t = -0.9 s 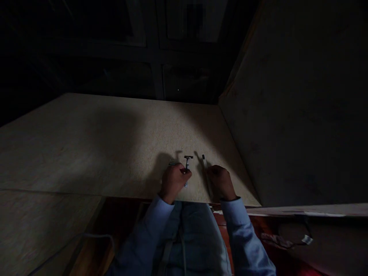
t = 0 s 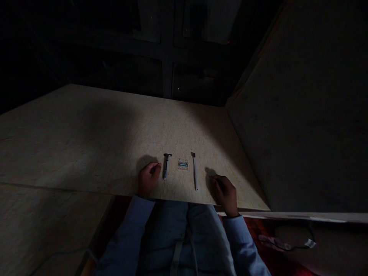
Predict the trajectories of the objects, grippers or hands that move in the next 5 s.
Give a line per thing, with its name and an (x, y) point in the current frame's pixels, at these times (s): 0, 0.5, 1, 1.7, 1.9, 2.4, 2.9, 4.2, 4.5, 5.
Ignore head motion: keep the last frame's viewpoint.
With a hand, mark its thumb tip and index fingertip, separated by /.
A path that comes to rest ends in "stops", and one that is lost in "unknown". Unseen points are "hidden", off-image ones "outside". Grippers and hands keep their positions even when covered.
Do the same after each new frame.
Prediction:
razor handle: (165, 168) (165, 168) (166, 176) (190, 190) (190, 198) (189, 209) (192, 212) (177, 175) stops
black razor cartridge: (168, 155) (168, 155) (174, 159) (197, 176) (199, 184) (201, 195) (205, 196) (211, 181) (209, 182) (215, 181)
left hand: (160, 165)/(160, 166) (163, 165)/(162, 164) (172, 170)/(170, 170) (193, 176)/(194, 189) (193, 184)/(194, 193) (195, 194)/(193, 205) (198, 196)/(195, 208) (177, 172)/(177, 173) (174, 173)/(177, 173) (179, 174)/(180, 174)
right hand: (214, 179)/(212, 178) (213, 181)/(209, 179) (213, 182)/(209, 180) (213, 183)/(209, 175) (197, 195)/(194, 177) (200, 206)/(195, 183) (205, 208)/(198, 185) (208, 188)/(208, 171) (206, 190)/(206, 173) (211, 190)/(212, 173)

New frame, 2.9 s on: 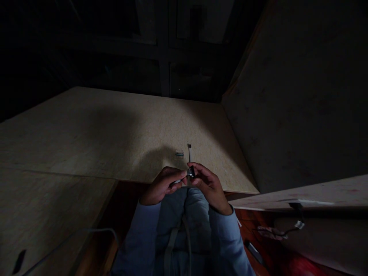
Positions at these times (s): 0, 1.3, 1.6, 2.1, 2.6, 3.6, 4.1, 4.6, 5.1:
razor handle: (179, 181) (170, 158) (170, 160) (172, 161) (165, 159) (167, 163) stops
black razor cartridge: (193, 172) (200, 163) (199, 164) (204, 163) (203, 163) (210, 156) (213, 160) (213, 164) (211, 163)
white toothbrush: (189, 156) (189, 156) (189, 156) (189, 156) (189, 156) (192, 161) (187, 165) (187, 159) (201, 163)
left hand: (187, 172)/(185, 184) (172, 159)/(172, 160) (170, 161)/(173, 161) (175, 162)/(176, 163) (168, 157)/(166, 160) (192, 171)/(191, 171) (192, 163)/(197, 166) (189, 163)/(192, 159) (195, 171)/(198, 161)
right hand: (192, 180)/(187, 165) (197, 169)/(199, 156) (195, 170)/(197, 157) (200, 170)/(202, 157) (201, 169)/(201, 155) (208, 160)/(210, 149) (210, 165)/(210, 154) (211, 170)/(208, 158) (206, 170)/(209, 155)

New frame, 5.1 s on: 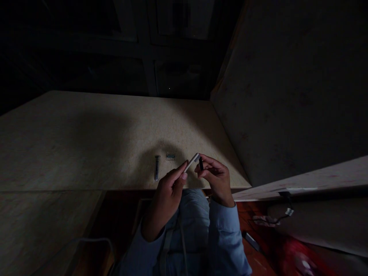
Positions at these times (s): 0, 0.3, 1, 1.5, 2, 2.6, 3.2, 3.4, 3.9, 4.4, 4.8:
white toothbrush: (189, 166) (188, 166) (190, 172) (186, 174) (183, 171) (184, 176) (181, 168) stops
left hand: (186, 174)/(189, 163) (186, 175)/(191, 164) (190, 181)/(194, 167) (185, 184)/(190, 170) (181, 180)/(188, 168) (182, 184)/(189, 171) (179, 176)/(185, 165) (180, 176)/(186, 164) stops
right hand: (197, 171)/(198, 156) (195, 169)/(197, 154) (198, 165)/(202, 151) (198, 166)/(199, 153) (197, 173)/(194, 160) (197, 172)/(195, 160) (197, 176)/(193, 162) (197, 176)/(193, 161) (197, 176)/(196, 159) stops

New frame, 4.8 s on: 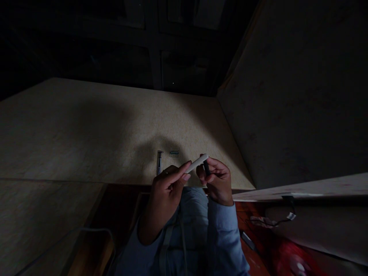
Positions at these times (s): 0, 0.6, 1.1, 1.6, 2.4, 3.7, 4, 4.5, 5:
black razor cartridge: (206, 167) (209, 165) (209, 160) (209, 165) (206, 162) (186, 166) (186, 166) (188, 167) (189, 168)
white toothbrush: (193, 166) (196, 168) (198, 173) (194, 166) (192, 168) (170, 161) (171, 161) (173, 164) (174, 165)
left hand: (188, 175)/(193, 163) (193, 176)/(196, 165) (196, 181)/(198, 169) (193, 175)/(194, 164) (191, 175)/(195, 169) (180, 160)/(179, 173) (181, 160)/(181, 168) (185, 164)/(183, 170) (186, 165)/(184, 172)
right hand: (204, 177)/(204, 158) (207, 172)/(203, 155) (213, 174)/(204, 155) (212, 176)/(203, 156) (202, 166)/(204, 155) (189, 170)/(189, 167) (190, 169)/(190, 169) (190, 168)/(193, 170) (189, 171)/(193, 170)

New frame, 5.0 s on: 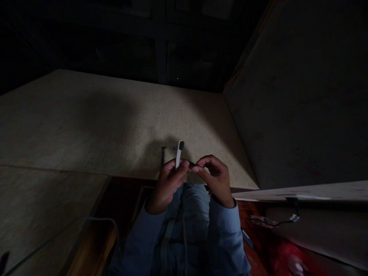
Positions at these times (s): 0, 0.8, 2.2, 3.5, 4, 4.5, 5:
black razor cartridge: (193, 164) (201, 166) (208, 161) (210, 162) (213, 158) (211, 162) (211, 161)
white toothbrush: (178, 160) (186, 157) (197, 163) (196, 162) (203, 172) (197, 163) (194, 159)
left hand: (190, 161)/(188, 168) (187, 161)/(193, 171) (195, 167)/(201, 173) (194, 166)/(199, 168) (201, 174)/(200, 185) (195, 167)/(198, 171) (192, 164)/(196, 168)
right hand: (193, 167)/(197, 167) (200, 176)/(198, 158) (205, 167)/(208, 151) (211, 171)/(209, 153) stops

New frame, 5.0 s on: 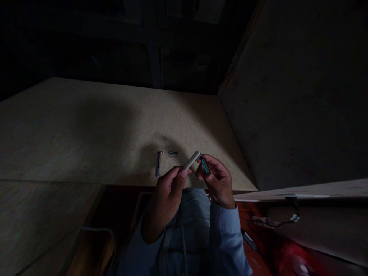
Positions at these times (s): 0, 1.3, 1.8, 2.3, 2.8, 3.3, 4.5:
black razor cartridge: (205, 166) (209, 162) (209, 164) (211, 163) (218, 159) (222, 157) (227, 161)
white toothbrush: (188, 165) (198, 170) (192, 165) (188, 163) (190, 167) (192, 163) (201, 169)
left hand: (186, 170)/(192, 173) (196, 175)/(200, 182) (190, 172)/(193, 166) (188, 169)/(191, 170) (193, 168)/(193, 173) (195, 164)/(195, 170) (202, 161)/(202, 159)
right hand: (207, 175)/(204, 157) (206, 168)/(207, 155) (207, 171)/(206, 156) (211, 170)/(210, 155) (218, 165)/(218, 153) (221, 164)/(222, 154) (224, 167)/(227, 158)

